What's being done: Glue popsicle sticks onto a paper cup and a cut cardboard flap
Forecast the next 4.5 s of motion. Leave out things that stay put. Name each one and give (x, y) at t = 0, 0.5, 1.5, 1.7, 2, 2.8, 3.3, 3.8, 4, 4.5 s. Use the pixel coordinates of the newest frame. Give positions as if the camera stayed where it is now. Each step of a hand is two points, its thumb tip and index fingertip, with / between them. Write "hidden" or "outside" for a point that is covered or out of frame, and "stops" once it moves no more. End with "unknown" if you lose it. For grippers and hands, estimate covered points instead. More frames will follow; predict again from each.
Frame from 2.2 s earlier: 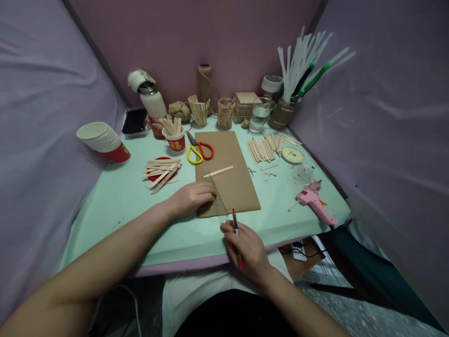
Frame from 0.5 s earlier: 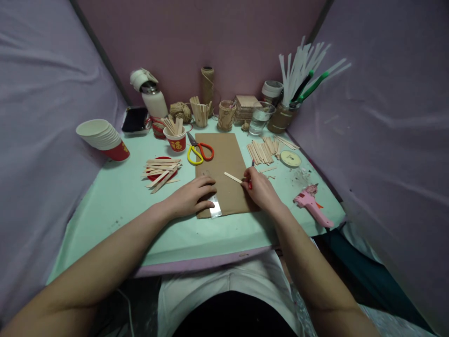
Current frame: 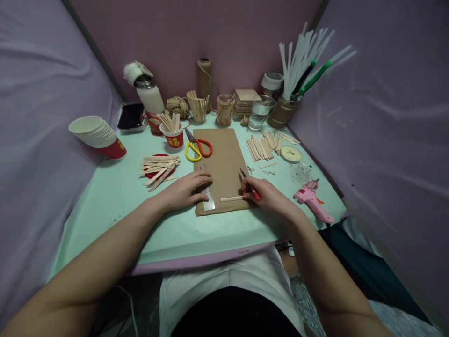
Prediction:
clear plastic ruler: (207, 190) (208, 191) (208, 191) (207, 187) (205, 175) (204, 173) (206, 186) (205, 177) (208, 186) (207, 190)
red pen: (250, 185) (251, 196) (268, 193) (282, 198) (274, 203) (274, 205) (274, 205) (274, 205) (275, 204) (247, 198)
left hand: (208, 196)/(214, 181) (210, 197)/(214, 182) (208, 196)/(214, 183) (215, 197)/(219, 192) (224, 202)/(226, 201) (225, 201)/(227, 198) (218, 196)/(221, 195) (221, 204)/(225, 204) (218, 199)/(223, 197) (206, 202)/(213, 179)
right hand: (247, 195)/(244, 193) (243, 199)/(238, 200) (256, 195)/(253, 194) (271, 198)/(269, 197) (262, 202)/(260, 200) (265, 203)/(262, 202) (264, 204)/(262, 203) (264, 203)/(263, 204) (264, 204)/(262, 203) (239, 202)/(235, 203)

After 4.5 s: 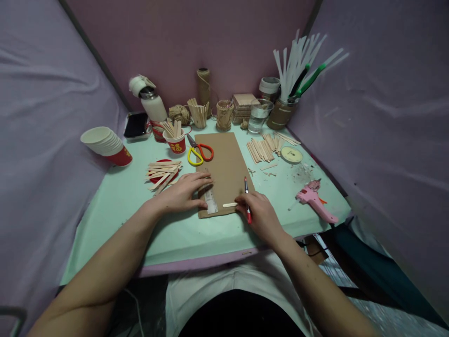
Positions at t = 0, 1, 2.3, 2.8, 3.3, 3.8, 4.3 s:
red pen: (248, 199) (243, 219) (243, 219) (243, 219) (267, 210) (264, 211) (249, 218)
wooden popsicle stick: (235, 204) (264, 196) stops
left hand: (208, 204)/(215, 181) (216, 210)/(223, 187) (218, 209)/(215, 175) (219, 210)/(215, 177) (218, 210)/(215, 178) (219, 208)/(216, 178) (219, 206)/(216, 176)
right hand: (240, 204)/(237, 204) (234, 223)/(230, 222) (235, 221)/(230, 219) (236, 222)/(230, 219) (257, 211)/(254, 210) (255, 213)/(250, 210) (241, 219)/(235, 214)

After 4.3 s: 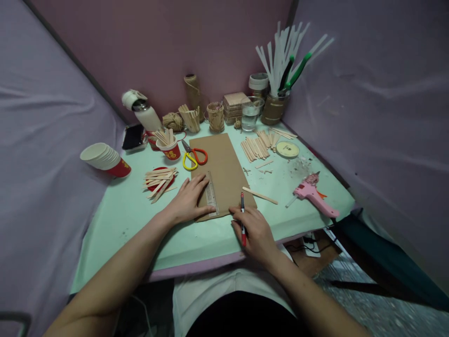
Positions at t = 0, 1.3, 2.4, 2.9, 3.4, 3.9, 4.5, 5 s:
red pen: (243, 219) (232, 222) stops
right hand: (235, 221)/(229, 216) (226, 226)/(221, 225) (231, 223)/(221, 219) stops

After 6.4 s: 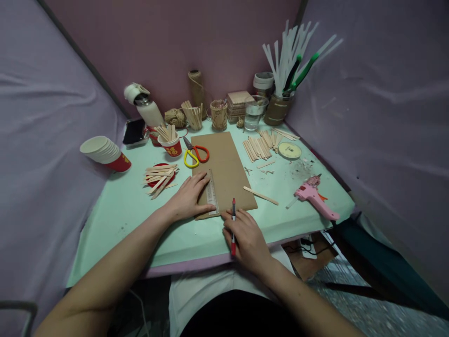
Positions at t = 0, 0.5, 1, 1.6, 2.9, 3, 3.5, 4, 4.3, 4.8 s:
red pen: (234, 227) (228, 227) (227, 228) (227, 228) (242, 191) (239, 191) (235, 191) stops
right hand: (227, 229)/(221, 227) (224, 230)/(216, 228) (225, 231)/(216, 228) (226, 231)/(216, 227) (232, 189)/(229, 188) (228, 190)/(226, 189) (227, 188)/(224, 189) (224, 189)/(222, 188) stops

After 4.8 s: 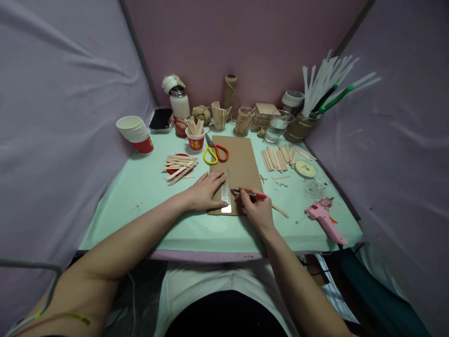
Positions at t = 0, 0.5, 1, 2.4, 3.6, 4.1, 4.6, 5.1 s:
red pen: (249, 194) (249, 194) (248, 195) (249, 201) (254, 216) (254, 216) (289, 213) (290, 205)
right hand: (241, 190)/(238, 189) (241, 190)/(238, 189) (241, 191)/(237, 190) (242, 197)/(237, 199) (246, 210)/(240, 214) (246, 210)/(240, 215) (280, 208)/(276, 197) (282, 209)/(279, 207)

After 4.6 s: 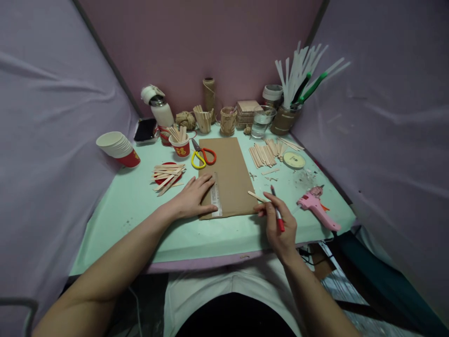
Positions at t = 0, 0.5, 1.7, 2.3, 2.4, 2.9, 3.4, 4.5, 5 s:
clear plastic ruler: (215, 194) (212, 193) (227, 202) (230, 198) (230, 197) stops
red pen: (277, 209) (281, 199) (259, 209) (263, 204) (263, 203) stops
wooden popsicle stick: (262, 199) (265, 201) (269, 191) stops
left hand: (217, 208)/(216, 180) (213, 210)/(213, 180) (229, 231)/(219, 201) (242, 228)/(228, 199) (242, 227)/(228, 199) (243, 226)/(228, 198) (241, 226)/(228, 197) (241, 222)/(229, 196) (234, 213)/(229, 195)
right hand: (268, 205)/(263, 195) (273, 205)/(270, 203) (255, 210)/(245, 202) (252, 207)/(248, 201) (252, 207)/(248, 202) (252, 205)/(248, 197) (252, 204)/(249, 193) stops

